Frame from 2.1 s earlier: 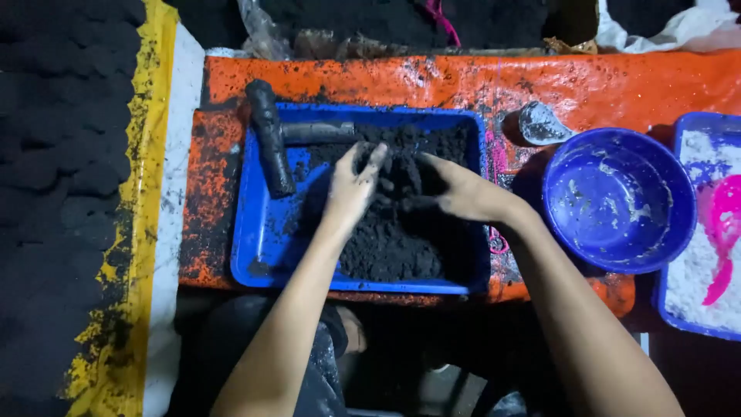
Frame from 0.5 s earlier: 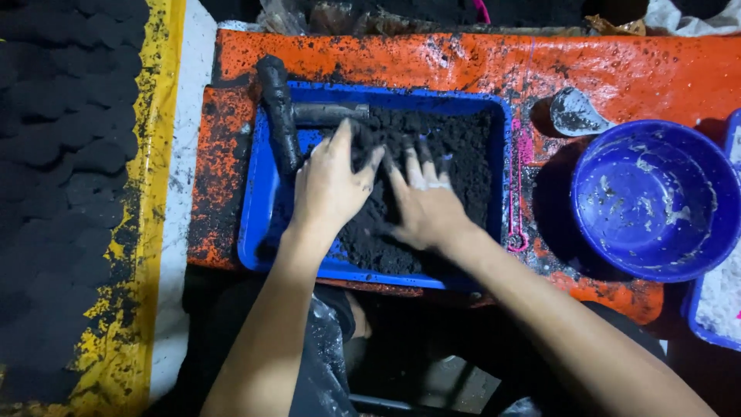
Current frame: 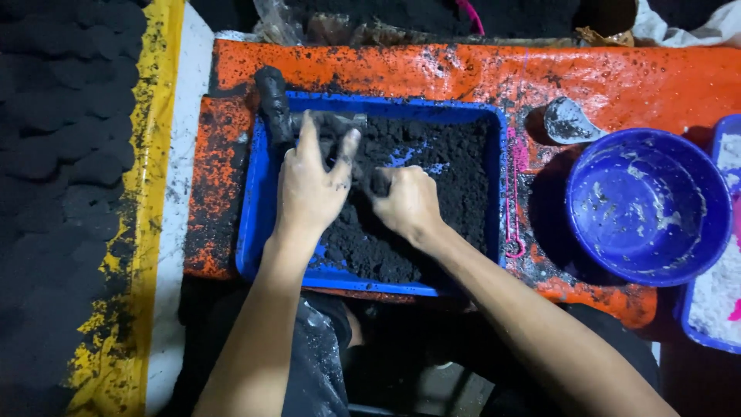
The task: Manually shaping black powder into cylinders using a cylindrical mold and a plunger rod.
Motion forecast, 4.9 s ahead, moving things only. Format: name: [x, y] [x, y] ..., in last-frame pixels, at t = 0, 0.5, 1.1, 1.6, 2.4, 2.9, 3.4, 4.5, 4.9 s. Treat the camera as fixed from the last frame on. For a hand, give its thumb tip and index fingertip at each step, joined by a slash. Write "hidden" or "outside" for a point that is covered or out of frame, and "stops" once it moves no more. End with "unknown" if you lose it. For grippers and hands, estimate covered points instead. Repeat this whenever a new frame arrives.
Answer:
pile of damp black powder: [394, 214] [409, 216] [417, 213] [401, 212] [383, 214] [394, 219] [401, 219] [420, 209] [428, 211]
left hand: [353, 137]/[322, 122] [419, 184]/[408, 147] [403, 181]/[399, 182] [364, 185]/[380, 141] [343, 154]/[356, 133] [357, 160]/[329, 158] [381, 162]/[374, 160] [406, 172]/[384, 162] [407, 156]/[381, 123]
right hand: [368, 198]/[378, 200] [461, 122]/[409, 151] [467, 170]/[479, 145] [390, 245]/[413, 142] [396, 169]/[402, 187] [367, 169]/[369, 125] [395, 181]/[381, 158] [383, 224]/[384, 175] [376, 195]/[382, 186]

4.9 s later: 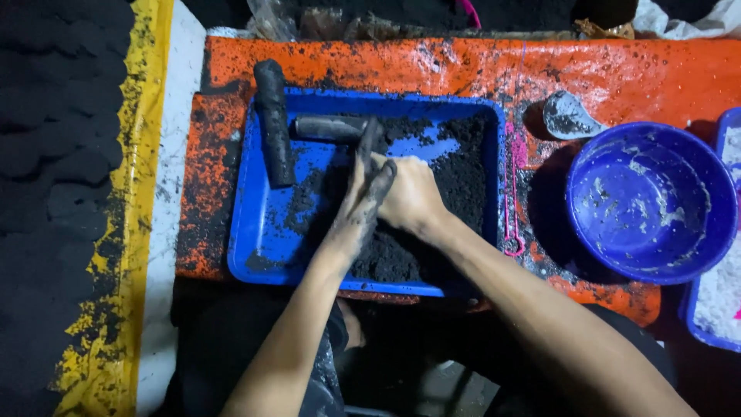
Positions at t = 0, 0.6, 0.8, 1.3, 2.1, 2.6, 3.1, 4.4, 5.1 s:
black plunger rod: [274, 124] [274, 124] [274, 124] [274, 124] [274, 124] hidden hidden [282, 126] [344, 127]
pile of damp black powder: [423, 208] [423, 225] [423, 223] [421, 215] [419, 216] [410, 216] [404, 209] [382, 213] [411, 226]
left hand: [399, 151]/[374, 117] [433, 230]/[419, 176] [397, 196]/[396, 166] [415, 166]/[402, 174] [421, 166]/[399, 147] [392, 134]/[386, 135] [387, 166]/[393, 203] [299, 106]/[273, 92] [365, 114]/[356, 119]
right hand: [370, 192]/[377, 183] [401, 143]/[412, 153] [418, 146]/[419, 149] [432, 142]/[431, 138] [418, 199]/[409, 152] [388, 194]/[394, 159] [395, 226]/[400, 182] [411, 223]/[396, 170] [345, 184]/[355, 170]

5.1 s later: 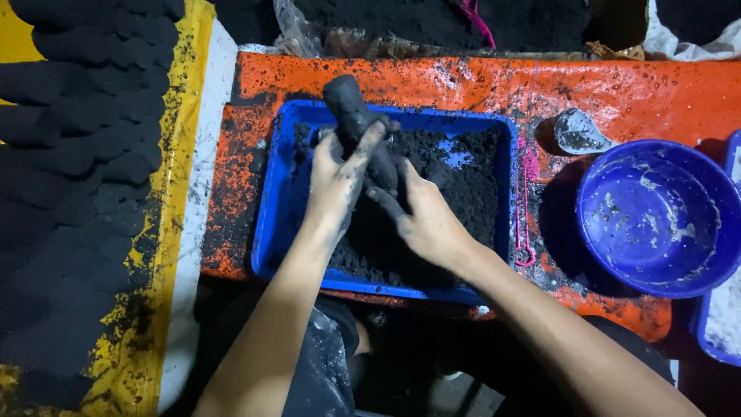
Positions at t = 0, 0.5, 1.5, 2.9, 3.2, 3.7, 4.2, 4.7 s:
black plunger rod: [365, 137] [379, 123] [455, 142] [504, 145] [489, 155] [464, 169] [528, 121] [440, 121]
metal tube mold: [323, 136] [323, 136] [323, 136] [323, 136] [323, 136] [323, 136] [323, 136] [354, 138]
left hand: [385, 125]/[376, 130] [387, 113]/[388, 117] [450, 178]/[438, 170] [422, 187]/[418, 174] [438, 202]/[413, 147] [464, 221]/[439, 220] [381, 197]/[397, 150] [355, 166]/[350, 121]
right hand: [365, 188]/[373, 176] [385, 186]/[369, 184] [452, 126]/[469, 108] [562, 53]/[562, 80] [541, 68]/[549, 91] [498, 85]/[508, 112] [637, 43]/[620, 70] [495, 64]/[508, 61]

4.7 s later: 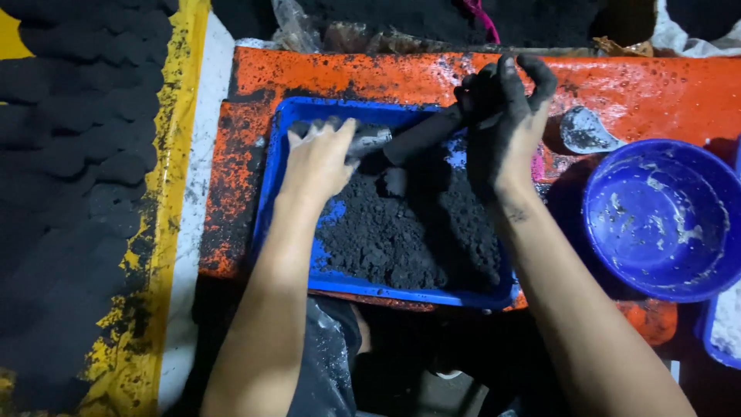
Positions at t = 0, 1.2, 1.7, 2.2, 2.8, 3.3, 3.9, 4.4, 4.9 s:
black plunger rod: [446, 122] [374, 153] [352, 151] stops
metal tube mold: [357, 140] [324, 189] [313, 218] [337, 188] [280, 200] [305, 184] [337, 179] [379, 184] [362, 193]
pile of damp black powder: [411, 226] [411, 226] [404, 241] [410, 236] [411, 235] [422, 224] [408, 240] [409, 267] [425, 233]
left hand: [358, 168]/[352, 121] [360, 201]/[332, 163] [326, 241]/[309, 198] [352, 196]/[336, 162] [328, 211]/[298, 185] [330, 200]/[310, 163] [360, 201]/[338, 164] [381, 216]/[360, 166] [385, 217]/[354, 180]
right hand: [506, 65]/[518, 61] [381, 237]/[365, 169] [399, 234]/[384, 195] [392, 216]/[401, 168] [329, 274]/[329, 254] [352, 267]/[334, 256] [412, 165]/[408, 193] [413, 106]/[383, 139] [470, 202]/[453, 158]

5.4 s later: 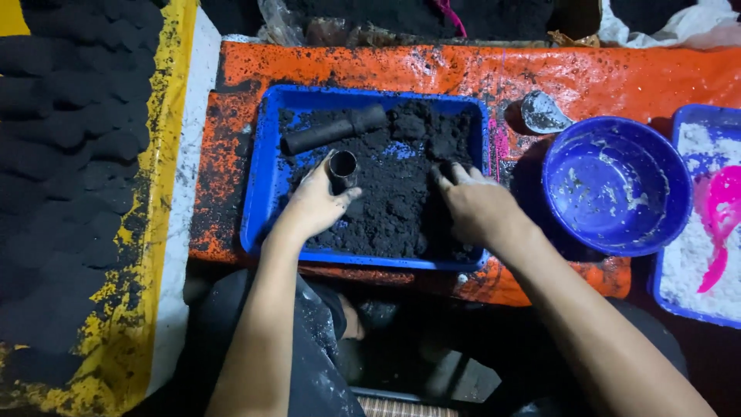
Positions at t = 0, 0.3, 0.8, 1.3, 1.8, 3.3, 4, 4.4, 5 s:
pile of damp black powder: [405, 197] [401, 197] [391, 198] [371, 204] [389, 202] [383, 203] [393, 196] [385, 197] [380, 204]
right hand: [457, 224]/[443, 184] [453, 206]/[436, 185] [428, 183]/[424, 169] [335, 151]/[315, 129] [429, 213]/[415, 186] [404, 163]/[395, 140] [439, 232]/[432, 219] [384, 169]/[383, 152] [381, 165]/[375, 137]

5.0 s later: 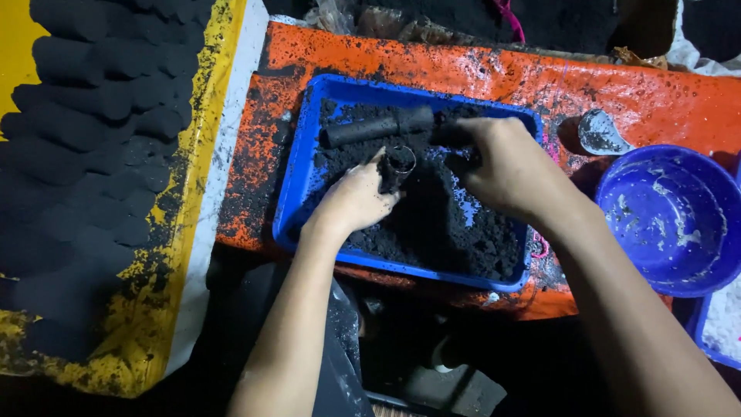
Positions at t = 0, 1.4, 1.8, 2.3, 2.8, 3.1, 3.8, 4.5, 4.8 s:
pile of damp black powder: [440, 218] [444, 217] [448, 217] [436, 203] [442, 207] [455, 218] [447, 220] [440, 227] [437, 225]
left hand: [393, 197]/[385, 158] [388, 198]/[387, 169] [397, 199]/[386, 152] [407, 196]/[386, 154] [410, 194]/[389, 150] [402, 199]/[395, 170] [398, 201]/[394, 166] [394, 194]/[391, 173] [392, 196]/[395, 164]
right hand: [443, 176]/[439, 145] [430, 154]/[418, 128] [467, 209]/[434, 161] [466, 251]/[462, 216] [471, 223]/[461, 212] [437, 144]/[428, 141] [448, 207]/[427, 171] [439, 182]/[413, 150] [430, 196]/[421, 178]

